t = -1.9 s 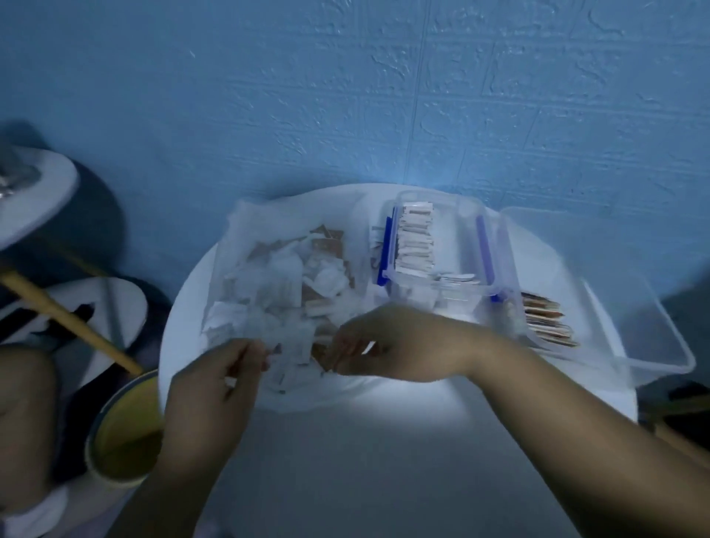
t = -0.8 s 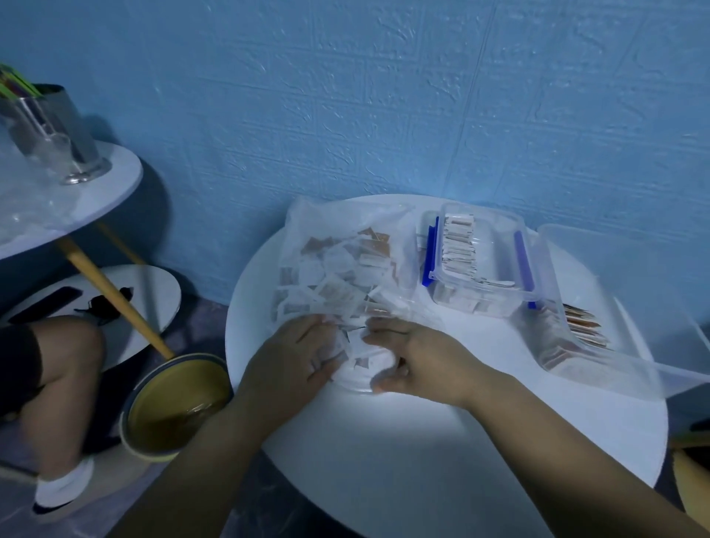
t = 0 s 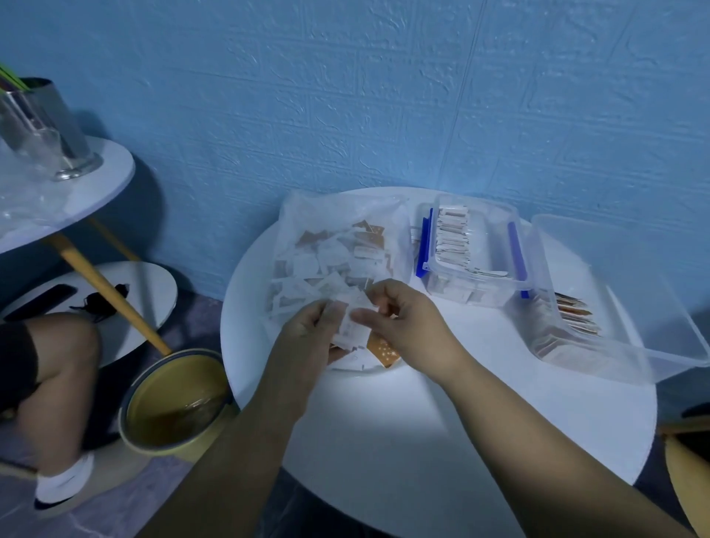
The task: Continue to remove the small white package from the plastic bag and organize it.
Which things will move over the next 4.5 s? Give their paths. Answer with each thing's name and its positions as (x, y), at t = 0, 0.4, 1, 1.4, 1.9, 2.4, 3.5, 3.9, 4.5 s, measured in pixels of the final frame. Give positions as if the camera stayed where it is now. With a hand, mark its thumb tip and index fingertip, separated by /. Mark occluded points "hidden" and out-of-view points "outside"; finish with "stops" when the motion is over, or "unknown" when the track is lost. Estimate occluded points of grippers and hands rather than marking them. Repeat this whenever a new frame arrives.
stack of small white packets: (347, 323) (296, 317) (326, 325) (460, 344) (486, 368) (458, 369) (474, 375) (520, 240) (485, 256)
left hand: (341, 304)/(355, 303) (291, 309)/(290, 299) (319, 316)/(323, 299) (478, 353)/(464, 338) (479, 379)/(500, 352) (454, 381)/(454, 354) (469, 382)/(461, 367) (473, 292)/(454, 262) (477, 280)/(446, 250)
right hand: (348, 312)/(365, 308) (331, 378)/(325, 351) (387, 307)/(380, 317) (474, 336)/(461, 331) (509, 342)/(494, 331) (461, 376)/(459, 347) (468, 381)/(456, 355) (515, 249)/(510, 229) (486, 260)/(483, 249)

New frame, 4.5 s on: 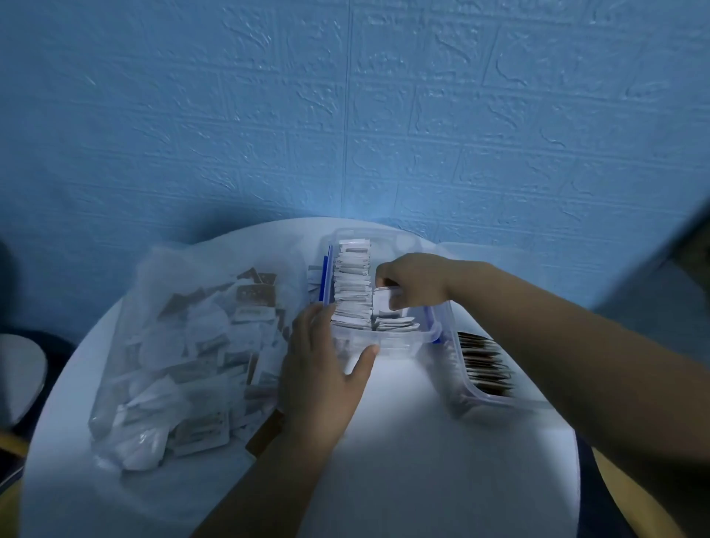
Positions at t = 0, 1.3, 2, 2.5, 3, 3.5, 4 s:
stack of small white packets: (387, 301) hidden (396, 316) stops
stack of small white packets: hidden hidden hidden hidden (235, 451) (156, 442) (207, 431)
left hand: (374, 341)/(337, 306) (243, 399)/(247, 401) (188, 476)/(178, 443) (200, 446)/(197, 395) (221, 456)/(213, 382) (159, 421)/(156, 399) (177, 412)/(197, 401)
right hand: (391, 302)/(387, 289) (303, 360)/(299, 358) (211, 440)/(195, 393) (245, 440)/(231, 389) (261, 462)/(242, 405) (264, 429)/(255, 407) (267, 387)/(257, 391)

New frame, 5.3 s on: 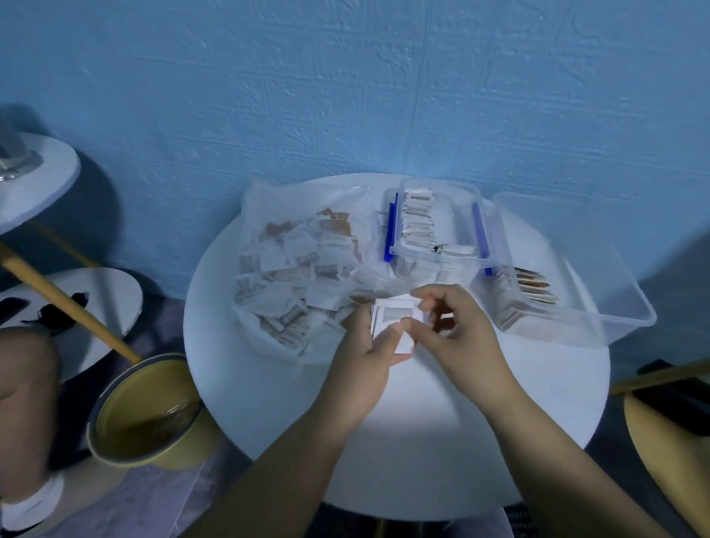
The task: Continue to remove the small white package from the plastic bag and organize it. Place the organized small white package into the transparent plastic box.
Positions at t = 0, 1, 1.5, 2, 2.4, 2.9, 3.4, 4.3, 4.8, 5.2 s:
stack of small white packets: (395, 322) (450, 350) (467, 291) (456, 226) (448, 237) (456, 241) stops
left hand: (403, 318)/(402, 299) (438, 367)/(432, 352) (448, 295)/(440, 275) (435, 278)/(406, 236) (444, 266)/(409, 229) (444, 265)/(409, 227) (372, 257)/(370, 247) (318, 330)/(318, 313) (319, 330)/(316, 323) (312, 317)/(315, 304)
right hand: (403, 321)/(407, 295) (454, 354)/(442, 336) (469, 296)/(475, 284) (462, 224)/(457, 214) (452, 239)/(449, 231) (447, 237)/(438, 238) (407, 234)/(402, 233) (338, 305)/(327, 276) (336, 323)/(328, 281) (344, 312)/(335, 303)

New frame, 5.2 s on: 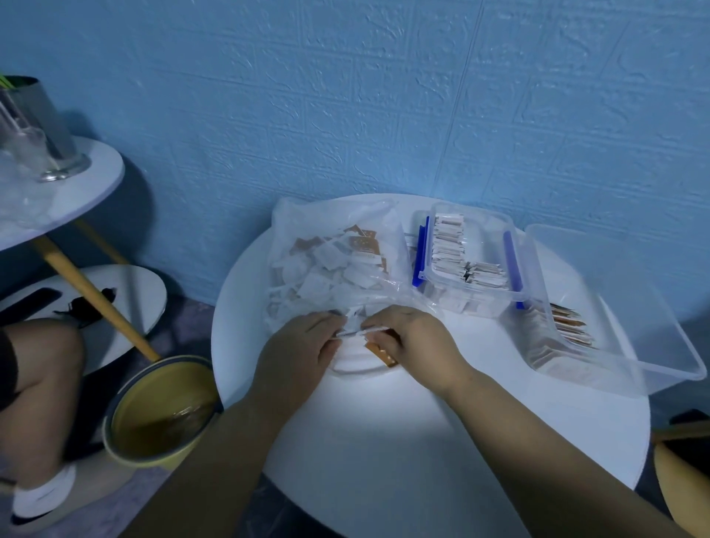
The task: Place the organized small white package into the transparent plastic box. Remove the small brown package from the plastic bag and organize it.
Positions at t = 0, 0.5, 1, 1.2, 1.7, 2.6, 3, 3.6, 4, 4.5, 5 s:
stack of small white packets: (355, 331) (340, 319) (305, 291) (305, 293) (425, 346) (460, 374) (460, 373) (489, 328) (503, 231) (478, 254) (483, 263)
left hand: (338, 338)/(340, 325) (319, 301)/(331, 300) (300, 281)/(283, 269) (301, 283)/(284, 272) (421, 331)/(424, 323) (449, 383)/(451, 346) (463, 384)/(446, 355) (488, 332)/(481, 305) (476, 296)/(445, 262) (478, 296)/(440, 251) (478, 297)/(433, 256)
right hand: (369, 335)/(361, 325) (355, 314)/(361, 305) (332, 330)/(342, 286) (346, 303)/(344, 292) (426, 352)/(445, 342) (467, 386)/(458, 342) (468, 384)/(457, 352) (492, 334)/(482, 318) (512, 230)/(503, 213) (483, 255)/(483, 244) (480, 255)/(470, 257)

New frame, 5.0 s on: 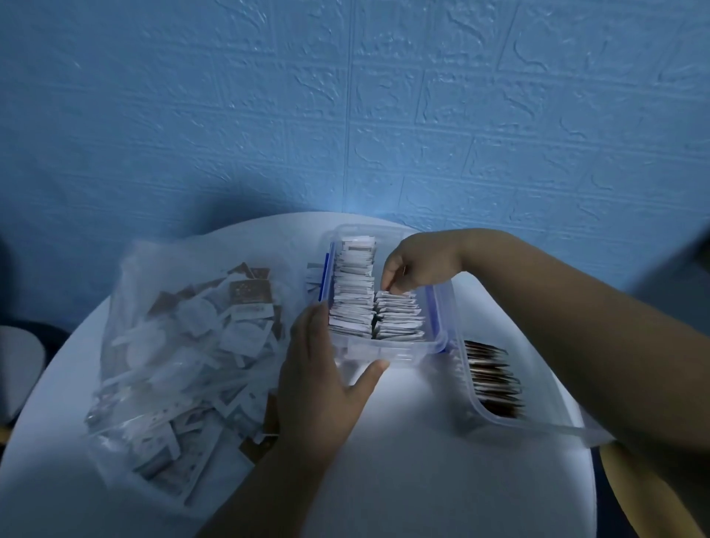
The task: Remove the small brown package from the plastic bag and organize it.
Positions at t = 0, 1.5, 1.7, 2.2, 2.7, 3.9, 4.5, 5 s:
stack of small brown packets: (264, 430) (266, 431) (267, 433) (311, 394) (330, 418) (159, 402) (148, 361) (174, 385)
left hand: (383, 356)/(329, 302) (205, 461)/(201, 430) (236, 478)/(242, 440) (279, 454)/(255, 408) (274, 432)/(231, 387) (139, 409)/(135, 393) (128, 373)/(122, 359) (156, 397)/(150, 383)
right hand: (390, 290)/(380, 290) (260, 463)/(240, 417) (257, 459)/(249, 404) (326, 385)/(322, 409) (350, 413)/(338, 433) (236, 418)/(222, 414) (241, 430)/(227, 407) (225, 418)/(222, 367)

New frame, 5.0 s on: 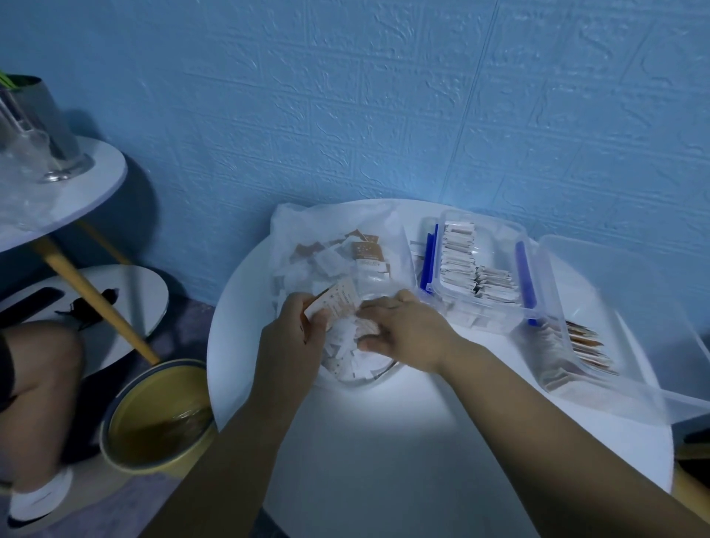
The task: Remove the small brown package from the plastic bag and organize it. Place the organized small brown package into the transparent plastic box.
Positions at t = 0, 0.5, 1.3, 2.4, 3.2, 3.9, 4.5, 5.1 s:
stack of small brown packets: (332, 303) (341, 319) (422, 347) (547, 398) (564, 305) (572, 320) (578, 322) (586, 324)
left hand: (324, 307)/(316, 298) (330, 326)/(326, 315) (388, 328)/(403, 327) (534, 404)/(533, 387) (613, 384)/(585, 327) (611, 385)/(578, 326) (394, 345)/(383, 332) (353, 375)/(336, 344)
right hand: (356, 339)/(351, 304) (367, 349)/(367, 325) (428, 331)/(418, 325) (543, 417)/(543, 395) (572, 312)/(558, 300) (566, 314)/(560, 313) (496, 300)/(482, 296) (383, 372)/(375, 329)

